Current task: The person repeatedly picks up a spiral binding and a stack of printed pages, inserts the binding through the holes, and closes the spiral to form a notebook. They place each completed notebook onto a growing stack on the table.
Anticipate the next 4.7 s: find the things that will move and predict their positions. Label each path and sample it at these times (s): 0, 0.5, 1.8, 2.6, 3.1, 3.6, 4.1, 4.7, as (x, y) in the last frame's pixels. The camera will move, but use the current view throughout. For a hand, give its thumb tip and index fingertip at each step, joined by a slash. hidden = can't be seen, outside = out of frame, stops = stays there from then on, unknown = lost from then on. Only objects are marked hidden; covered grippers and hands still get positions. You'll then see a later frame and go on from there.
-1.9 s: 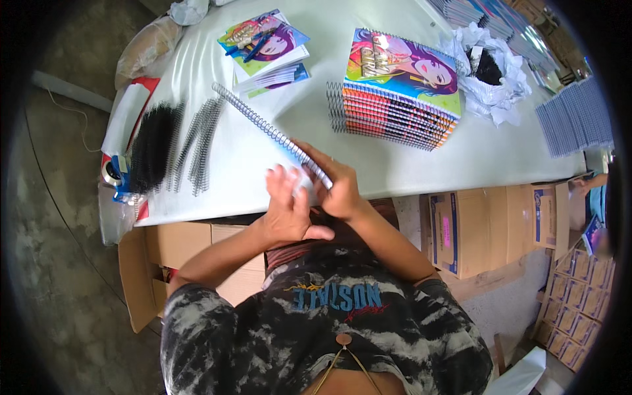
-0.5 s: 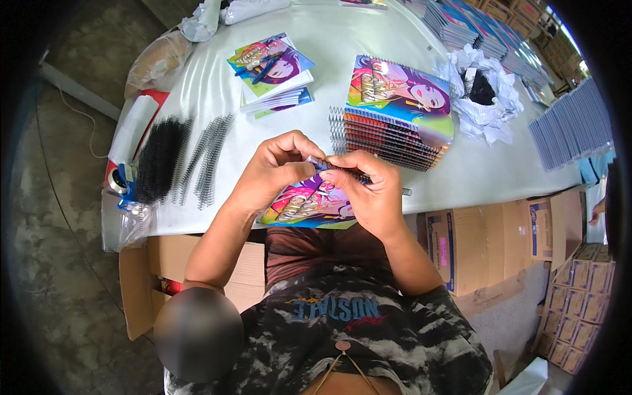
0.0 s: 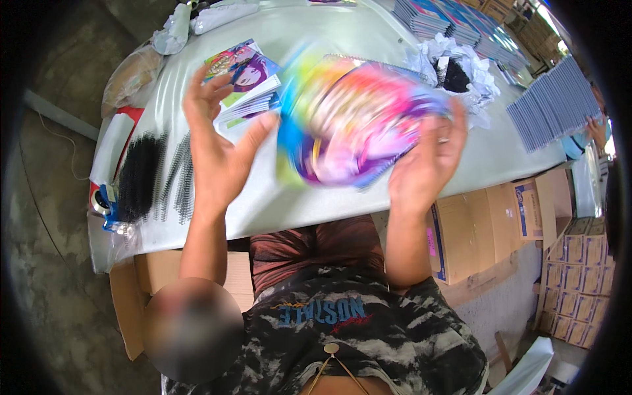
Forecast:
colorful girl-cover notebook: (357, 123) (369, 90) stops
colorful girl-cover notebook: (240, 71) (240, 71) (266, 161) (290, 185) (281, 180) (289, 173) stops
black spiral binding coil: (351, 142) (368, 118) hidden hidden hidden hidden hidden hidden
black spiral binding coil: hidden hidden hidden hidden (188, 186) (188, 164) (200, 176) (188, 176)
left hand: (274, 112)/(212, 67) (323, 89)/(314, 91) (176, 175)/(169, 151) (246, 194)/(244, 179) (188, 164)/(180, 170) (200, 166)/(206, 158) (210, 155)/(217, 174) (223, 167)/(223, 143)
right hand: (425, 116)/(448, 104) (416, 117)/(426, 107) (336, 159)/(353, 107) (313, 188)/(308, 172) (312, 185)/(304, 167) (320, 177)/(314, 159) (317, 178)/(310, 162) (318, 182)/(309, 167)

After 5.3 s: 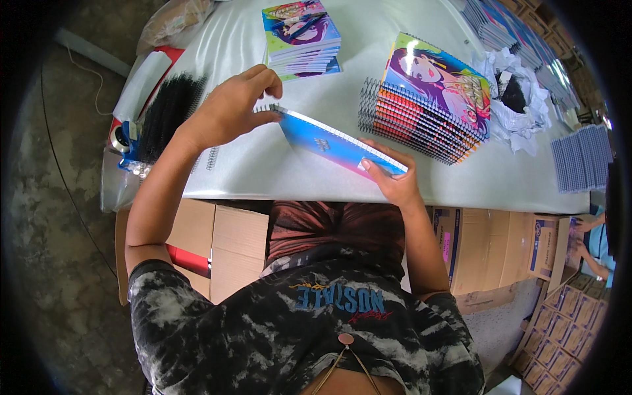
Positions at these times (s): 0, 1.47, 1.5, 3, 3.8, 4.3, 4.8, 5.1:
colorful girl-cover notebook: (336, 144) (317, 175) (314, 174) (309, 162) (301, 171) (316, 193) (432, 129) (442, 78)
black spiral binding coil: (237, 118) (248, 133) (246, 137) (280, 142) (319, 133) (358, 167) (425, 81) (448, 50)
left hand: (276, 105)/(280, 92) (281, 172)/(230, 109) (266, 156)/(197, 91) (338, 206)/(333, 170) (287, 208)/(278, 155) (308, 158)/(313, 150) (402, 112)/(399, 92) (403, 48)/(389, 37)
right hand: (366, 162)/(359, 143) (339, 187)/(338, 167) (337, 188)/(335, 168) (328, 182)/(326, 161) (280, 235)/(289, 149) (323, 165)/(330, 153) (497, 140)/(521, 132) (491, 114)/(486, 101)

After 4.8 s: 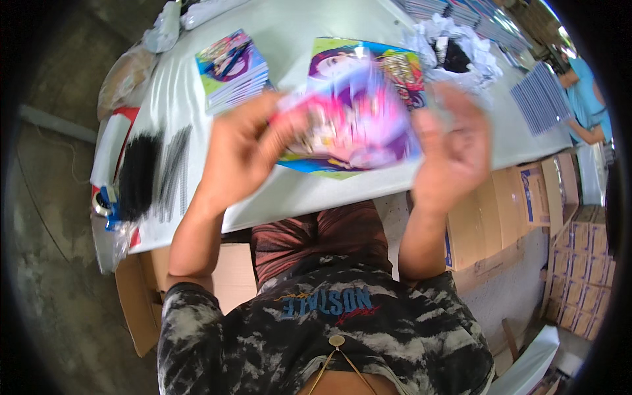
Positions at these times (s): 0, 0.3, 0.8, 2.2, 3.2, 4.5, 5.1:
colorful girl-cover notebook: (346, 123) (367, 66) stops
colorful girl-cover notebook: (229, 61) (229, 61) (229, 61) (229, 61) (295, 163) (297, 153) (295, 156)
black spiral binding coil: (348, 76) (368, 37) stops
blue-handled pliers: (232, 61) (232, 61) (233, 57) (231, 47) (208, 55) stops
left hand: (306, 119)/(302, 101) (318, 52)/(303, 46) (270, 58)/(266, 50) (216, 52)/(223, 42) (256, 176)/(247, 158) (183, 146)/(186, 135) (166, 139)/(171, 150)
right hand: (414, 108)/(440, 89) (426, 84)/(419, 73) (427, 103)/(433, 106) (388, 149)/(392, 143) (316, 172)/(324, 160) (323, 158)/(318, 139) (323, 162)/(317, 143)

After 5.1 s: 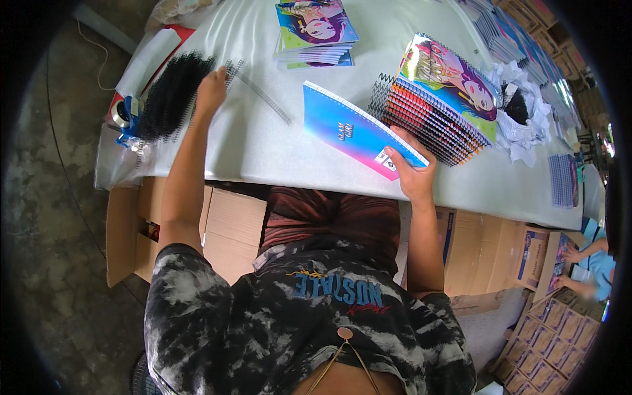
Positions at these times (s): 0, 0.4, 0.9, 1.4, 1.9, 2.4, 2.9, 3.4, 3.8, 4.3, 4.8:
colorful girl-cover notebook: (357, 133) (359, 133) (361, 133) (360, 133) (355, 138) (355, 137) (348, 141) (337, 149) (333, 163) (331, 165) (309, 171)
black spiral binding coil: (259, 92) (272, 87) (246, 78) (274, 95) (263, 102) (261, 97) (259, 100) (255, 89) (256, 111) (275, 113) (277, 142)
left hand: (223, 67)/(222, 79) (269, 79)/(252, 79) (265, 71)/(261, 76) (293, 80)/(283, 108) (295, 66)/(283, 96) (293, 72)/(283, 90) (283, 109)/(292, 93) (308, 158)/(294, 95) (304, 184)/(299, 132) (310, 188)/(296, 121) (294, 176)/(242, 101)
right hand: (388, 150)/(391, 131) (390, 151)/(393, 131) (392, 149)/(395, 130) (391, 149)/(394, 132) (389, 152)/(387, 136) (387, 152)/(387, 134) (379, 158)/(376, 140) (366, 167)/(362, 148) (351, 178)/(353, 158) (343, 177)/(343, 159) (328, 183)/(328, 164)

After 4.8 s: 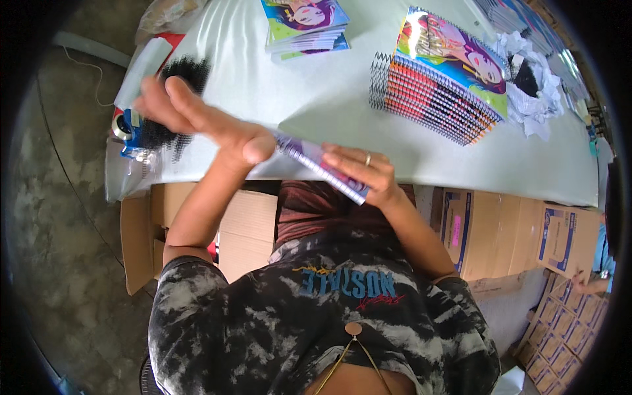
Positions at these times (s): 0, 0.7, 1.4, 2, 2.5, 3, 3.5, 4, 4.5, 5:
colorful girl-cover notebook: (311, 163) (301, 131) (317, 169) (368, 81) (461, 59) (453, 57) stops
black spiral binding coil: (272, 138) (283, 112) (336, 120) (415, 95) (455, 87) stops
left hand: (295, 171)/(229, 101) (340, 199)/(336, 134) (270, 126)/(274, 112) (297, 42)/outside (411, 40)/(398, 37) (325, 43)/(303, 10) (315, 40)/(304, 9) outside outside (396, 13)/outside
right hand: (332, 173)/(328, 154) (329, 160)/(327, 132) (309, 132)/(303, 107) (427, 72)/(462, 50) (493, 103)/(507, 103) (404, 129)/(436, 115) (302, 29)/(323, 9) (305, 49)/(302, 30) (301, 47)/(304, 27) (291, 50)/(298, 29)

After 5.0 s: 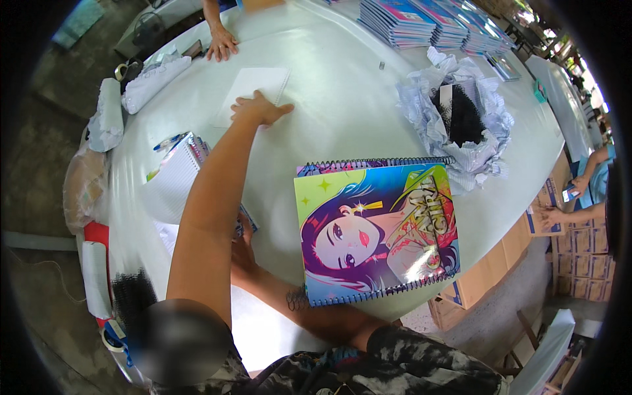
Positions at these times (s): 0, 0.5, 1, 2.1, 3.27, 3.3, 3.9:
colorful girl-cover notebook: (183, 188) (184, 201) (177, 206) (176, 226) (173, 210) (170, 209) (180, 219)
loose white paper sheet: (254, 94) (260, 119) hidden hidden hidden hidden hidden
small bunch of black spiral coils: hidden hidden hidden (155, 318) (113, 186) (107, 185) hidden
left hand: (289, 110)/(252, 93) (270, 123)/(253, 105) (175, 215)/(155, 226) (159, 317)/(154, 316) (103, 195)/(111, 201) (101, 197)/(110, 201) (115, 185)/(122, 177)
right hand: (206, 253)/(197, 232) (201, 254)/(198, 228) (212, 235)/(202, 217) (221, 234)/(198, 226) (218, 239)/(196, 229) stops

